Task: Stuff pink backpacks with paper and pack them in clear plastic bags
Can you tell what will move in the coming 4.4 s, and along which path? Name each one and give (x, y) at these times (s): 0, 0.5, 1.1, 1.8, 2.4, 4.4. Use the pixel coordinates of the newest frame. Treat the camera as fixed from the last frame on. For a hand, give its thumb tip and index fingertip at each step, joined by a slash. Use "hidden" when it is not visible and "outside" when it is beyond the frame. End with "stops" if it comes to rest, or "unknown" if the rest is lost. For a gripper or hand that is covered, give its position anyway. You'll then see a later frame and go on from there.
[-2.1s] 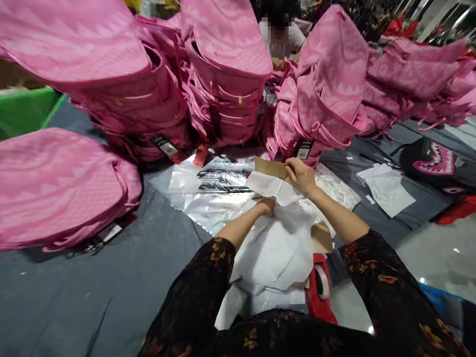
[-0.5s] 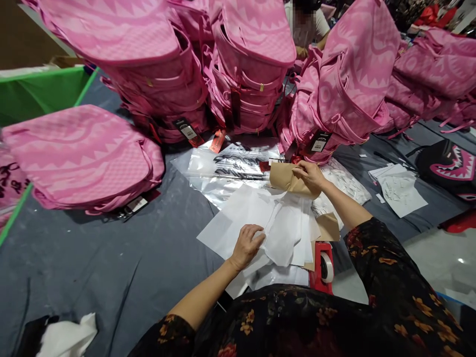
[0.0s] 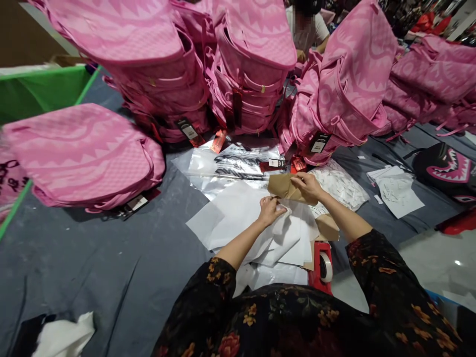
brown paper sheet: (285, 186) (277, 191) (291, 165) (285, 181) (282, 174) (292, 200)
pile of white paper sheets: (253, 226) (249, 228) (254, 225) (276, 230) (281, 228) (268, 242)
left hand: (285, 210)/(281, 200) (286, 200)/(286, 197) (245, 228)/(247, 230) (287, 206)/(291, 207) (285, 203)/(289, 190) (280, 217)/(283, 218)
right hand: (291, 177)/(295, 185) (287, 205)/(281, 189) (310, 166)/(305, 156) (294, 189)/(291, 174) (291, 177)/(288, 178) (292, 195)/(293, 187)

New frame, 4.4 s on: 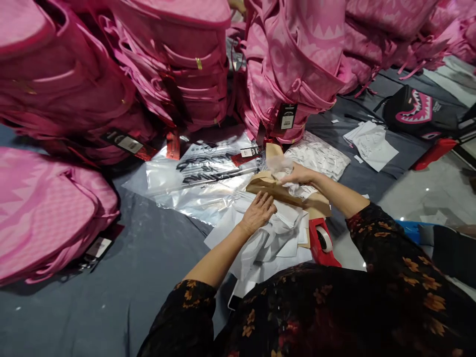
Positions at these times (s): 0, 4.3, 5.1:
pile of white paper sheets: (264, 236) (289, 257) (325, 300)
left hand: (269, 208)/(273, 207) (292, 223)/(289, 215) outside
right hand: (273, 183)/(273, 173) (348, 318)/(346, 317) (332, 276)/(323, 256)

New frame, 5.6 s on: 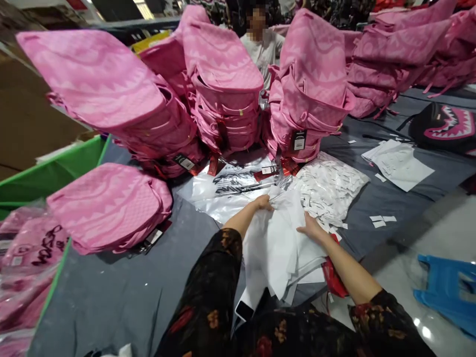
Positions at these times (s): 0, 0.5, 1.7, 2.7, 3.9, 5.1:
pile of white paper sheets: (277, 243) (282, 241) (282, 252) stops
clear plastic bags with black print: (231, 188) (231, 188) (225, 184) (234, 208) (230, 206) (230, 206)
clear bag of small white packets: (329, 186) (329, 186) (329, 186) (329, 186) (321, 188) (302, 200)
left hand: (274, 209)/(274, 204) (273, 206)/(274, 193) (284, 238)/(284, 221) (294, 238)/(291, 233) (296, 236)/(292, 216) (297, 236)/(289, 226)
right hand: (298, 229)/(300, 212) (278, 235)/(273, 220) (231, 198)/(230, 198) (274, 216)/(270, 216) (319, 159)/(321, 162) (293, 179)/(295, 181)

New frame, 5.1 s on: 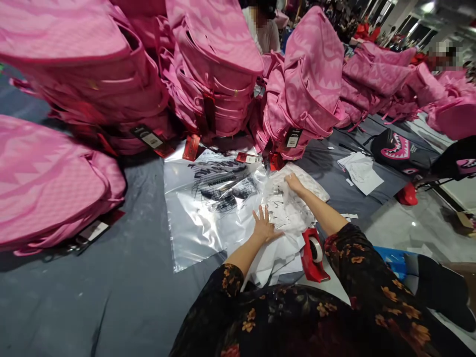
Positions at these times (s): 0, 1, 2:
clear bag of small white packets: (292, 198) (304, 199) hidden
white power bank: hidden (234, 289) (138, 332)
left hand: (283, 232)/(274, 222) outside (149, 352)/(129, 346)
right hand: (286, 177)/(287, 179) (278, 270)/(272, 262) (199, 309)/(208, 296)

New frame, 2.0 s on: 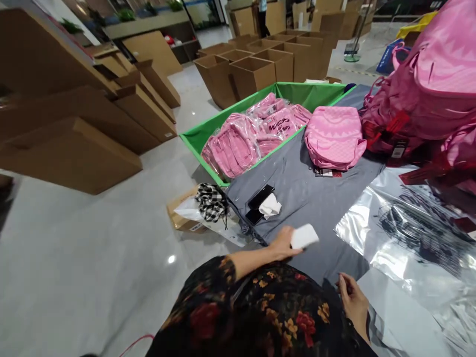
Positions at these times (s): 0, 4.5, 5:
white power bank: (303, 236) (243, 198) (243, 198)
right hand: (339, 276)/(337, 275) (329, 285)/(331, 293) (332, 282)/(333, 284)

